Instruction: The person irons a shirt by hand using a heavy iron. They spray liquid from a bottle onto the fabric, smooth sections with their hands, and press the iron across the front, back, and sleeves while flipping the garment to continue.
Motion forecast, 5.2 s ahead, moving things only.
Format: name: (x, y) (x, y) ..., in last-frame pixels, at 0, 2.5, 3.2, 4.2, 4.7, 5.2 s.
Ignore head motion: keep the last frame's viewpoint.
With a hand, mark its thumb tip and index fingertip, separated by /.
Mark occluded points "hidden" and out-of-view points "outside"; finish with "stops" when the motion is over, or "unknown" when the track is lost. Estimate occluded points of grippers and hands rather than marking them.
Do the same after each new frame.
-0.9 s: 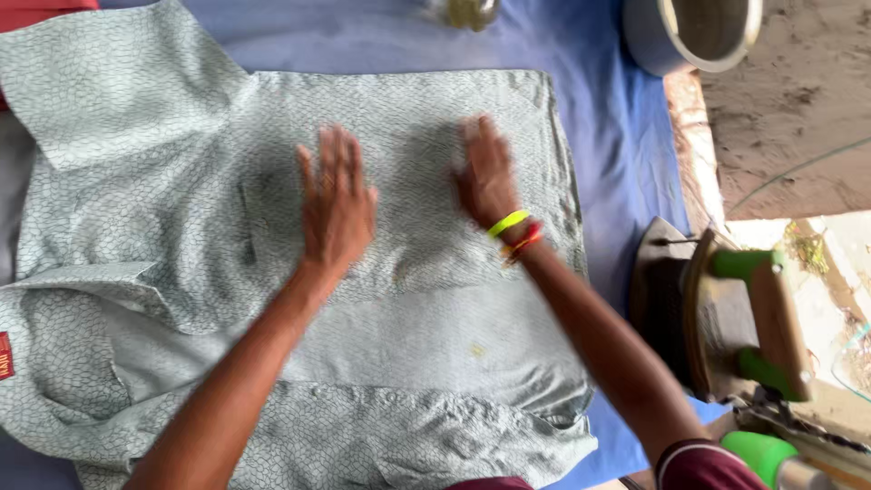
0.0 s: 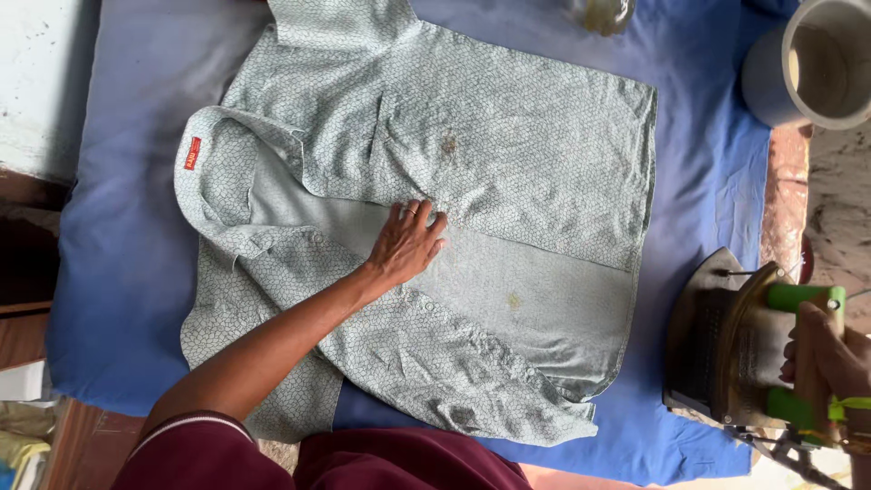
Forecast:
heavy brass iron with green and wood handle: (751, 347) (416, 126) (427, 116) (429, 118) (471, 105) (474, 103)
pale green patterned shirt: (422, 231) (404, 269) (400, 245) stops
left hand: (443, 242)/(438, 215) (258, 40)/(259, 42) (417, 93)/(416, 69) (433, 91)/(427, 80) (465, 83)/(465, 56) (471, 75)/(476, 52)
right hand: (806, 309)/(793, 336) (397, 93)/(436, 78) (544, 218)/(540, 226) (617, 171)/(632, 136) (617, 170)/(634, 135) (656, 190)/(688, 156)

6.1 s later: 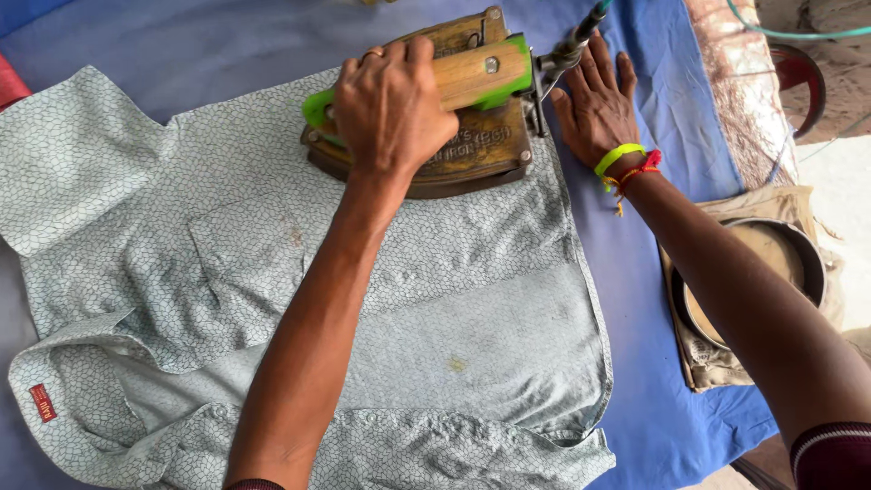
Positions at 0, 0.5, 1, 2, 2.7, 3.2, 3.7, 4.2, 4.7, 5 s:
heavy brass iron with green and wood handle: (433, 109) (450, 98) (446, 90) (449, 85) (432, 53) (421, 94) (429, 190) (394, 234) (290, 283) (257, 279)
pale green patterned shirt: (306, 299) (306, 299) (306, 299) (306, 299) (306, 299) (319, 314) (343, 308) (341, 313) (328, 330) (337, 324)
left hand: (420, 91)/(413, 53) (438, 61)/(436, 30) (443, 48)/(436, 12) (487, 71)/outside (476, 287)/(439, 244) (373, 275)/(366, 253) (272, 301)/(268, 292) (265, 339)/(256, 321) (167, 326)/(178, 343) (164, 329)/(186, 347)
right hand: (560, 94)/(565, 49) (588, 95)/(583, 94) (551, 169)/(560, 173) (542, 93)/(541, 80) (413, 2)/outside (430, 66)/outside (423, 154)/(447, 117) (375, 195)/(402, 191) (263, 259)/(293, 237) (222, 255)/(254, 229)

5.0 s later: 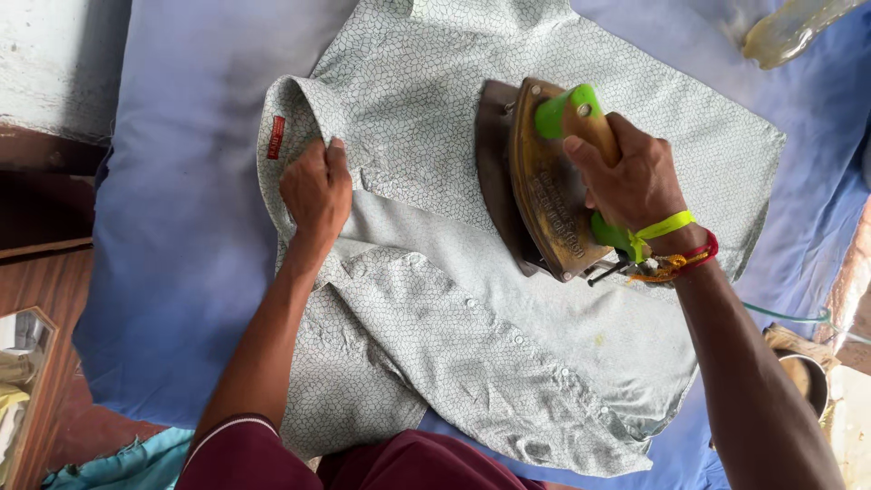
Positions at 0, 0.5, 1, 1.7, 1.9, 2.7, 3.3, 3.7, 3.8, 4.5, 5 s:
heavy brass iron with green and wood handle: (551, 177) (500, 144) (481, 131) (438, 78) (433, 81) (420, 90) (406, 86) (420, 93) (446, 112) (513, 145) (494, 140)
pale green patterned shirt: (483, 245) (486, 240) (483, 237) (489, 237) (486, 238) (486, 224) (499, 233) (498, 233) (494, 234) (539, 247) (539, 247)
left hand: (337, 143)/(335, 171) (339, 132)/(314, 120) (333, 99)/(325, 122) (339, 106)/(326, 120) (339, 113)/(324, 125) (338, 121)/(325, 118) (340, 142)/(312, 100) (333, 139)/(298, 94) (331, 141)/(296, 94) (369, 108)/(331, 46) (495, 119)/(492, 113)
right hand: (567, 143)/(577, 139) (505, 95)/(524, 101) (471, 91)/(491, 77) (411, 10)/(437, 16) (408, 25)/(434, 24) (399, 64)/(404, 12) (358, 21)/(392, 28) (363, 24)/(399, 33) (403, 54)/(423, 57) (524, 276)/(524, 273) (676, 254)/(718, 230)

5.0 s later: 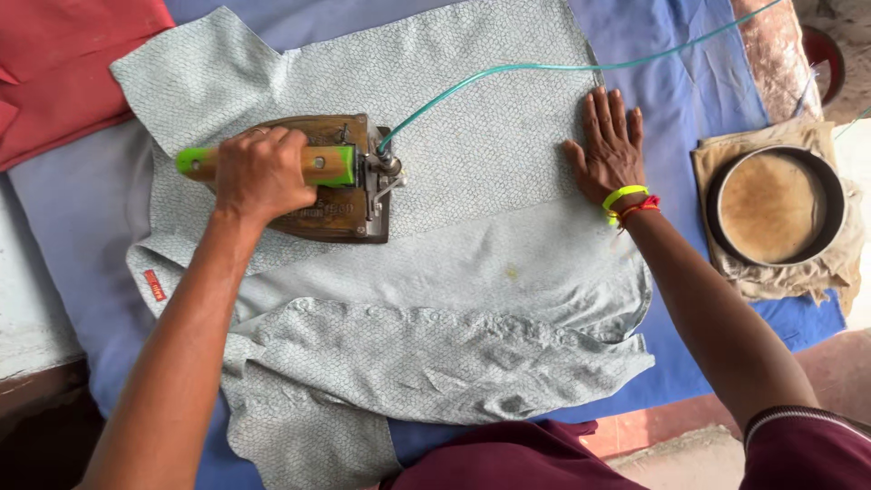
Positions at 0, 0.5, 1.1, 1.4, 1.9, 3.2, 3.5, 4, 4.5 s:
heavy brass iron with green and wood handle: (306, 177) (306, 170) (411, 157) (447, 149) (446, 146) (459, 136) (485, 118) (537, 98) (547, 82)
left hand: (305, 160)/(295, 159) (301, 157)/(288, 143) (416, 152)/(407, 130) (449, 130)/(445, 117) (448, 124)/(447, 110) (461, 124)/(452, 100) (490, 101)/(485, 80) (552, 70)/(554, 48) (580, 52)/outside
right hand: (567, 142)/(593, 93) (566, 154)/(589, 102) (586, 143)/(598, 95) (615, 134)/(615, 94) (598, 172)/(619, 167) (607, 151)/(616, 156) (606, 154)/(612, 159) (624, 161)/(617, 170) (670, 100)/(655, 113)

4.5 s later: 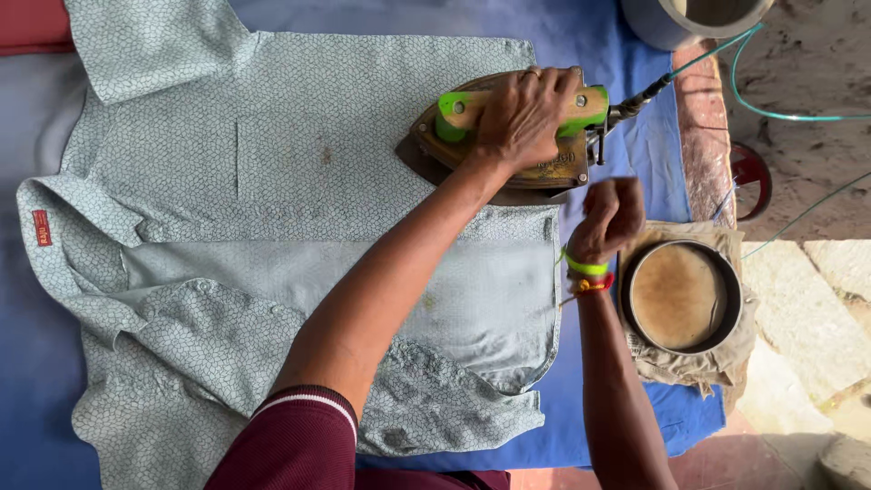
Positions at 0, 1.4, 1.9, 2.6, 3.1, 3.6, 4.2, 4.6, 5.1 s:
heavy brass iron with green and wood handle: (506, 133) hidden (513, 177) (447, 220) (295, 205) (204, 213) (176, 203) (177, 201) (205, 253)
pale green patterned shirt: (299, 245) (299, 245) (299, 245) (299, 245) (281, 247) (277, 248) (274, 251) (268, 256) (229, 268)
left hand: (541, 115)/(562, 73) (564, 310)/(551, 258) (445, 251)/(417, 204) (214, 233)/(190, 213) (167, 229)/(139, 206) (155, 224)/(157, 234) (143, 197)/(126, 196) (133, 223)/(103, 216) (99, 214)/(78, 210)

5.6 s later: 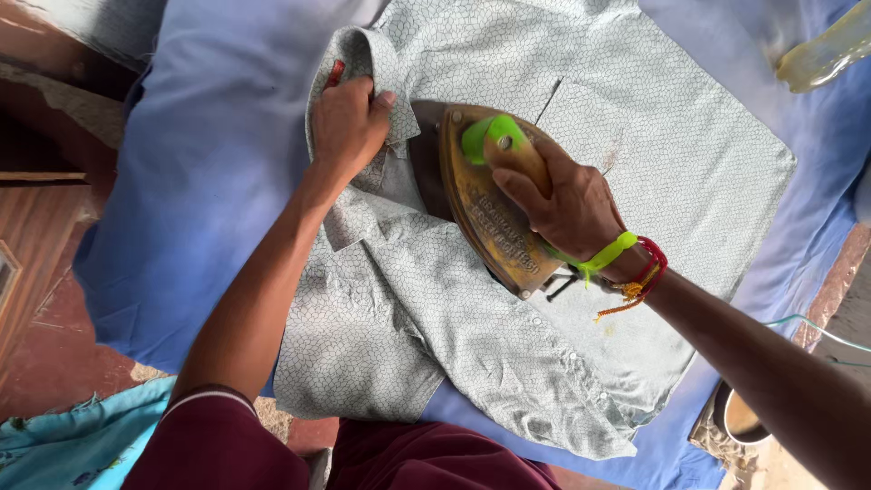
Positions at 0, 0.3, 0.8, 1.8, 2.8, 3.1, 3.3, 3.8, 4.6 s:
heavy brass iron with green and wood handle: (497, 193) (473, 142) (472, 109) (552, 181) (479, 126) (461, 115) (472, 132) (690, 261) (747, 208)
pale green patterned shirt: (517, 225) (514, 213) (534, 230) (559, 259) (536, 221) (545, 237) (547, 232) (549, 233) (533, 224)
left hand: (392, 94)/(371, 116) (394, 100)/(375, 117) (380, 124)/(365, 74) (391, 121)/(377, 69) (378, 106)/(360, 90) (370, 114)/(329, 62) (370, 102)/(314, 52) (364, 106)/(289, 34) (352, 114)/(318, 75)
right hand: (500, 173)/(517, 136) (497, 97)/(506, 122) (494, 25)/(506, 32) (549, 147)/(549, 107) (453, 72)/(478, 63) (439, 52)/(451, 32) (449, 58)/(454, 50) (716, 229)/(689, 207) (825, 169)/(827, 190)

